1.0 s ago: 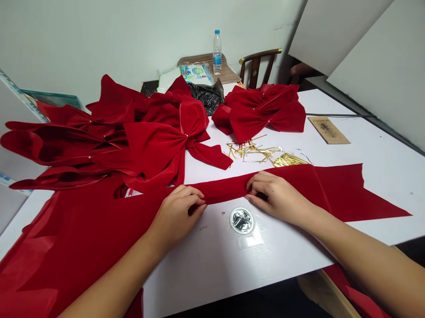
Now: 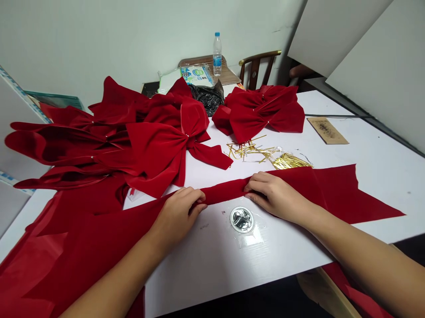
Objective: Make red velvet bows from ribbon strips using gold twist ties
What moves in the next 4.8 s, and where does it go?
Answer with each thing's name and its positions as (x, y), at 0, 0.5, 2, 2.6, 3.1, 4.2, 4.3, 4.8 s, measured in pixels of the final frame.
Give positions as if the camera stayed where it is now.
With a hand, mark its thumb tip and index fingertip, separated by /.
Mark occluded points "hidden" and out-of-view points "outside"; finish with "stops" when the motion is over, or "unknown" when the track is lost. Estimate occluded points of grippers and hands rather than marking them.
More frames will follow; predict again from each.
left hand: (203, 202)/(202, 204) (208, 215)/(205, 204) (206, 203)/(207, 205) stops
right hand: (248, 193)/(247, 195) (249, 208)/(244, 202) (248, 195)/(248, 196) (249, 194)/(251, 197) (251, 195)/(255, 200) (251, 193)/(257, 200) stops

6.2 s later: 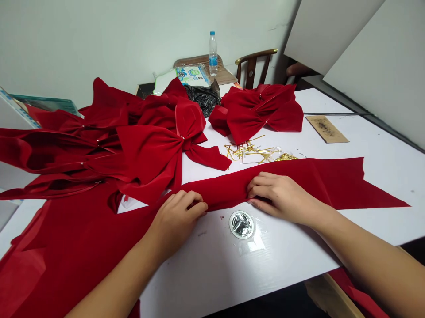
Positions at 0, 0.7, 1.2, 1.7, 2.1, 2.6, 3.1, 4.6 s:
right hand: (252, 199)/(253, 202) (251, 197)/(263, 202) (250, 196)/(251, 200) (250, 197)/(254, 201) (251, 197)/(257, 202) (251, 196)/(260, 203) (251, 194)/(246, 194) (252, 197)/(262, 202)

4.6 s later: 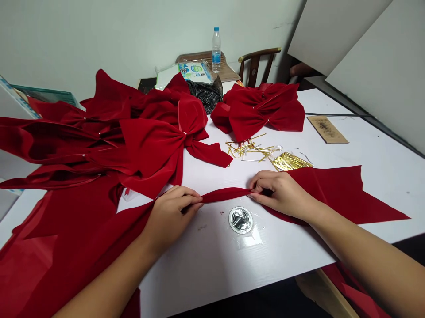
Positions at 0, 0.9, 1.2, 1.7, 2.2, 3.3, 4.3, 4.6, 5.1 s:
red velvet ribbon strip: (226, 193) (224, 193) (223, 193) (235, 190) (228, 188) (227, 189) (226, 189) (227, 189) (229, 182)
left hand: (200, 201)/(203, 202) (199, 198)/(193, 202) (201, 199)/(199, 201) (231, 198)/(229, 189) (226, 191)/(226, 192) (226, 193)/(221, 196) (224, 193)/(218, 196) (226, 192)/(219, 196) (217, 189)/(218, 193)
right hand: (251, 193)/(260, 198) (251, 190)/(252, 194) (250, 190)/(241, 190) (249, 191)/(240, 190) (236, 196)/(235, 191) (233, 192)/(233, 193) (232, 191)/(230, 189) (233, 189)/(233, 191) (237, 185)/(236, 189)

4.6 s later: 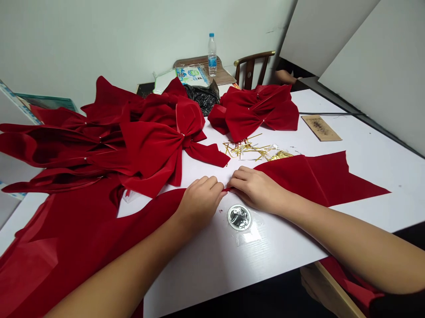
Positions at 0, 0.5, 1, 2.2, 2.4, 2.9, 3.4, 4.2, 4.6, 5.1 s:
red velvet ribbon strip: (226, 188) (228, 181) (231, 178) (252, 157) (240, 162) (234, 164) (237, 165) (241, 164) stops
left hand: (225, 190)/(218, 195) (215, 188)/(216, 192) (217, 187)/(218, 188) (245, 140)/(243, 143) (234, 150)/(236, 152) (229, 163)/(234, 157) (233, 166)/(237, 164) stops
right hand: (231, 188)/(231, 190) (235, 184)/(234, 188) (242, 180)/(236, 183) (254, 162)/(247, 160) (244, 167)/(237, 166) (237, 169)/(236, 168) (240, 168)/(244, 172) (244, 166)/(249, 172) (248, 164)/(245, 167) (249, 164)/(245, 168)

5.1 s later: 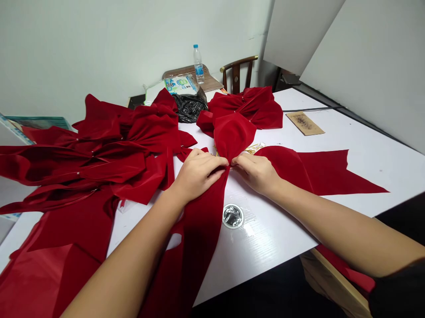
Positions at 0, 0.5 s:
right hand: (236, 164)/(233, 168) (233, 162)/(220, 159)

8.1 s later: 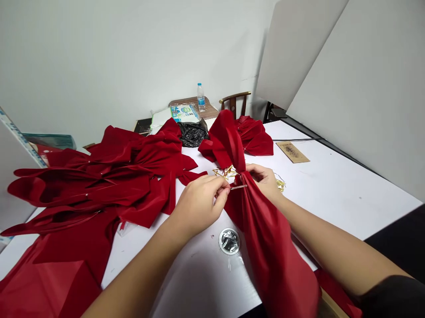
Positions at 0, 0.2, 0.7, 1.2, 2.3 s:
red velvet ribbon strip: (244, 178) (243, 179) (241, 180) stops

